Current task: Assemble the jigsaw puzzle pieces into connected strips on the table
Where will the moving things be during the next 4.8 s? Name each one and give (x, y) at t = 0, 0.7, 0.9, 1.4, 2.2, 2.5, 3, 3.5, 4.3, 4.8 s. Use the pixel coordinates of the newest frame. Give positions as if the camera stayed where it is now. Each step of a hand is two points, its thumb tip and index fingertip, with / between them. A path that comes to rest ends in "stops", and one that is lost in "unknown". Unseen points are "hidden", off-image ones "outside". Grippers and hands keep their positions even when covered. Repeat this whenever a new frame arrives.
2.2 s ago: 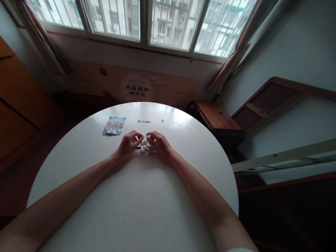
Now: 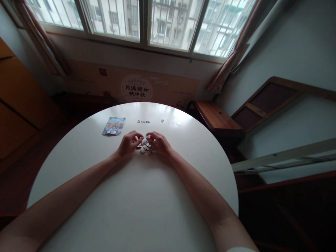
small light blue jigsaw piece: (144, 136) (144, 136) (143, 136) (135, 132) hidden hidden (132, 124) (135, 123) stops
left hand: (144, 138)/(143, 140) (144, 138)/(143, 139) (143, 138)/(142, 139) (133, 133)/(133, 134) (137, 137)/(137, 138) (139, 136)/(137, 133) (139, 131)/(135, 126) (141, 128)/(136, 122) (141, 128)/(137, 123) (141, 128)/(139, 123)

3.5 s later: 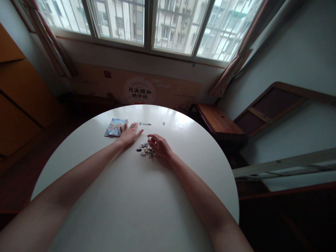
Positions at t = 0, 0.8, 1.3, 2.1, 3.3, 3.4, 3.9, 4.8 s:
left hand: (142, 130)/(138, 124) (142, 130)/(138, 124) (142, 130)/(140, 125) (143, 136)/(143, 137) (143, 136)/(143, 137) (143, 136)/(143, 136) (151, 139)/(152, 136) (150, 137)/(149, 135)
right hand: (149, 141)/(146, 137) (149, 141)/(146, 137) (151, 139)/(147, 136) (152, 140)/(153, 140) (155, 135)/(156, 136) (156, 135)/(156, 135) (155, 136)/(154, 136) (153, 137)/(152, 135)

